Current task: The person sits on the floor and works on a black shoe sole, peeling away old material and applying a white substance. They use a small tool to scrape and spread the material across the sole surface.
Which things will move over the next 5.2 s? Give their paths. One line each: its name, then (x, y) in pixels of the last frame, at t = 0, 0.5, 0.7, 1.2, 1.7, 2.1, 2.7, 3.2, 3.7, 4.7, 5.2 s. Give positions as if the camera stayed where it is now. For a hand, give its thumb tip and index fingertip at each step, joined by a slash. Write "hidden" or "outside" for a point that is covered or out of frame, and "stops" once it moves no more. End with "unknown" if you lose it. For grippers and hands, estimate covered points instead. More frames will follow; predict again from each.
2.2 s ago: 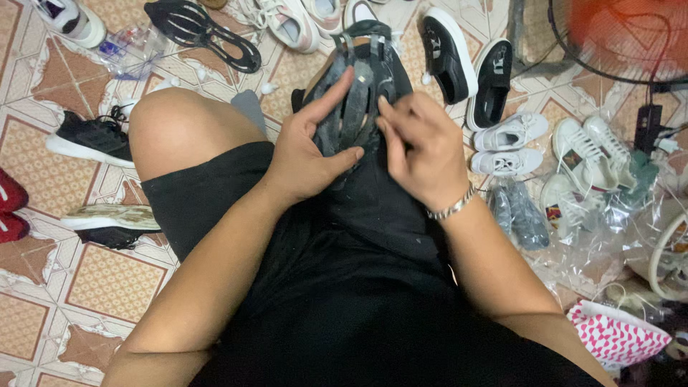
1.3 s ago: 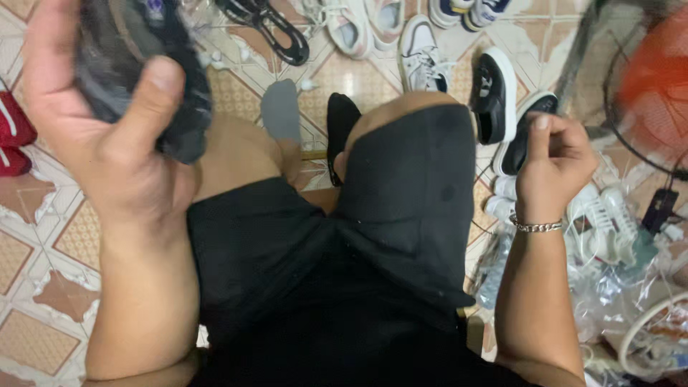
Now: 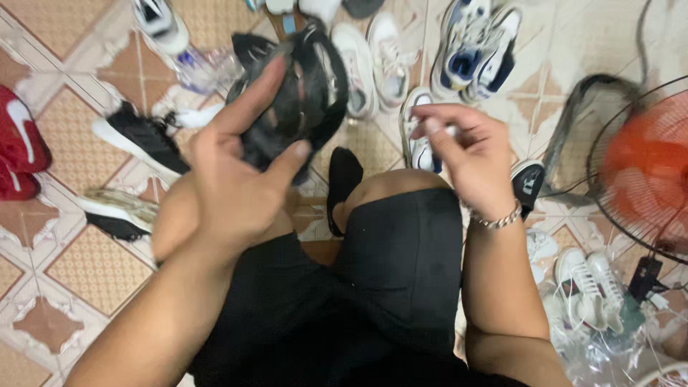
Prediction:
black slotted plastic shoe sole: (296, 97) (390, 71) (385, 74) (401, 80) (436, 73) (403, 63) (446, 75) (457, 74) (462, 92) (460, 79) (382, 60)
small white cotton wad: (451, 131) (447, 131) (445, 131) (438, 130) hidden hidden hidden hidden hidden hidden (396, 102)
left hand: (306, 143)/(282, 63) (385, 131)/outside (364, 163)/(347, 3) (378, 131)/(314, 28) (409, 143)/(355, 39) (389, 103)/(368, 20) (390, 96)/(385, 58) (373, 81)/(379, 69) (398, 114)/(402, 110) (388, 95)/(374, 81) (353, 69)/(374, 59)
right hand: (429, 123)/(420, 112) (414, 89)/(417, 50) (411, 107)/(418, 62) (415, 118)/(425, 68) (421, 108)/(441, 68) (456, 88)/(440, 91) (422, 98)/(444, 70) (428, 89)/(462, 67) (450, 94)/(476, 74) (432, 98)/(462, 75) (406, 110)/(408, 90)

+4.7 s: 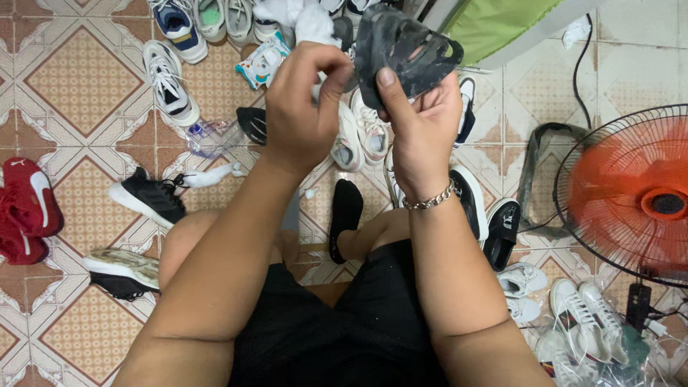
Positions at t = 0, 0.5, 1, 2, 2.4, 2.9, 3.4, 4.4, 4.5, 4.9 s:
black slotted plastic shoe sole: (404, 56) (346, 53) (369, 97) (360, 90) (360, 94) (352, 87) (358, 86) (338, 62) (338, 64) (346, 80)
small white cotton wad: hidden (364, 93) (378, 69) (343, 105) (360, 100) (378, 94) (396, 89) (376, 110) (378, 105) (383, 87)
left hand: (351, 71)/(339, 58) (324, 61)/(341, 54) (353, 92)/(367, 69) (351, 115)/(371, 79) (349, 103)/(360, 70) (354, 112)/(362, 69) (356, 113)/(361, 72) (344, 112)/(345, 67) (346, 109)/(346, 66) (333, 94)/(342, 69)
right hand: (385, 71)/(407, 54) (373, 99)/(373, 83) (380, 76)/(390, 61) (360, 100)/(363, 102) (388, 67)/(387, 56) (364, 85)/(368, 79) (369, 72)/(373, 70) (353, 87)/(353, 77) (356, 85)/(356, 77) (358, 77)/(362, 68)

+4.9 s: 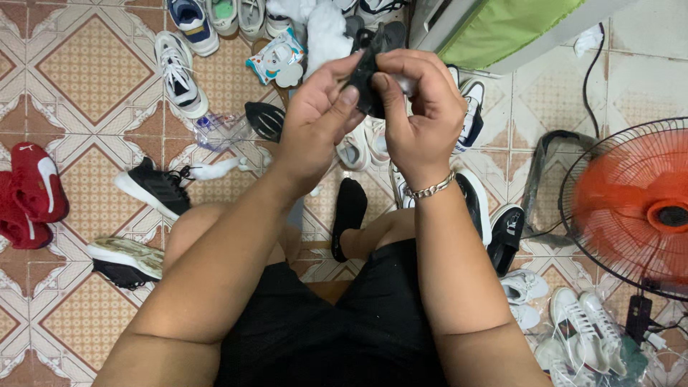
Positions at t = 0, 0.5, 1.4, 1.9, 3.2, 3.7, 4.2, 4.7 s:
black slotted plastic shoe sole: (367, 75) (367, 65) (375, 94) (373, 95) (380, 61) (375, 71) (368, 65) (368, 59)
small white cotton wad: (405, 84) hidden hidden hidden hidden hidden (434, 85) hidden
left hand: (352, 89)/(362, 63) (359, 89)/(368, 80) (368, 101)/(374, 90) (345, 75)/(355, 68) (365, 75)/(371, 67) (376, 95)/(374, 73) (357, 74)/(366, 59) (357, 79)/(369, 56)
right hand: (380, 72)/(386, 64) (379, 75)/(386, 70) (389, 84)/(390, 77) (402, 58)/(409, 59) (413, 55)/(405, 51) (493, 40)/(532, 21) (404, 68)/(405, 69) (393, 65)/(406, 45)

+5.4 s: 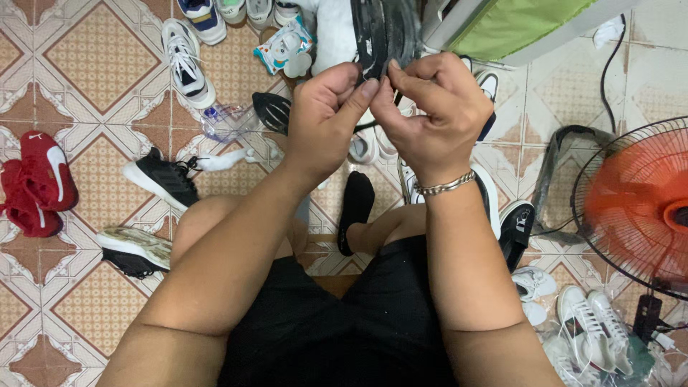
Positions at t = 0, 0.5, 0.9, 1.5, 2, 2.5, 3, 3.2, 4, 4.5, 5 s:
black slotted plastic shoe sole: (382, 45) (376, 48) (376, 59) (371, 69) (374, 68) (369, 69) (375, 72) (369, 69) (369, 60) (372, 57) (375, 62)
small white cotton wad: hidden hidden (431, 81) (427, 99) (415, 105) (422, 99) (425, 104) (418, 103) (422, 92) (406, 97) hidden
left hand: (373, 83)/(368, 95) (368, 82)/(379, 76) (364, 73)/(376, 75) (371, 77)/(375, 81) (380, 89)/(374, 85) (372, 76)/(367, 74) (378, 88)/(372, 86) (376, 85)/(370, 82) (369, 74)/(361, 73) (376, 77)/(368, 78) (374, 81)/(371, 85)
right hand: (386, 74)/(394, 70) (379, 73)/(384, 62) (401, 58)/(398, 57) (391, 80)/(391, 73) (395, 86)/(396, 85) (394, 77)/(389, 68) (393, 82)/(393, 80) (390, 78)/(391, 74) (386, 73)/(394, 61) (392, 70)/(397, 69) (401, 69)/(400, 74)

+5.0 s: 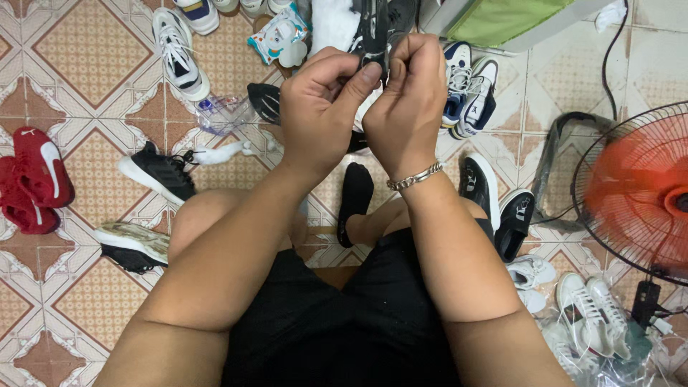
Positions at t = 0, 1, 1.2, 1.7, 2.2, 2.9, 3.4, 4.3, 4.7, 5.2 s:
black slotted plastic shoe sole: (373, 52) (382, 50) (386, 46) (396, 43) (416, 62) (411, 63) (419, 70) (423, 65) (411, 61) (396, 68)
left hand: (373, 70)/(370, 74) (353, 45)/(367, 41) (353, 49)/(371, 45) (343, 42)/(353, 46) (354, 58)/(366, 52) (362, 72)/(359, 69) (367, 76)/(368, 70) (373, 52)/(368, 44) (355, 57)/(354, 52) (349, 62)/(350, 57)
right hand: (399, 59)/(399, 63) (384, 77)/(388, 55) (391, 69)/(394, 51) (394, 75)/(400, 53) (415, 52)/(417, 43) (390, 66)/(397, 68) (405, 64)/(409, 54) (417, 47)/(422, 41) (392, 60)/(401, 63) (380, 65)/(390, 60)

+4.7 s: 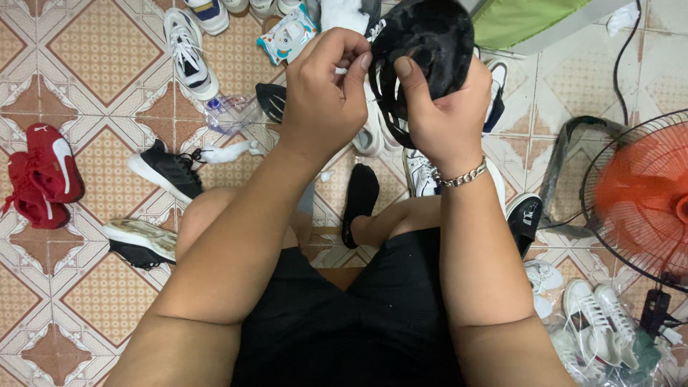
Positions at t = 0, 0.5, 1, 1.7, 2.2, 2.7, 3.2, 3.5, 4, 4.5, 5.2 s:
black slotted plastic shoe sole: (419, 62) (404, 69) (416, 68) (421, 68) (446, 67) (438, 69) (423, 70) (381, 96) (360, 77) (389, 97) (391, 57)
left hand: (363, 58)/(362, 53) (357, 64)/(359, 58) (346, 42)/(349, 45) (370, 64)/(374, 62) (374, 68)/(379, 49) (381, 59)/(376, 59) (339, 30)/(342, 41) (378, 59)/(365, 21) (328, 24)/(335, 23) (350, 51)/(351, 38) (377, 62)/(386, 38)
right hand: (401, 61)/(409, 65) (388, 66)/(398, 61) (404, 53)/(414, 53) (408, 58)/(417, 65) (455, 39)/(457, 34) (442, 41)/(440, 33) (415, 52)/(417, 47) (367, 107)/(369, 95) (404, 79)/(404, 79) (430, 59)/(433, 79) (436, 38)/(431, 44)

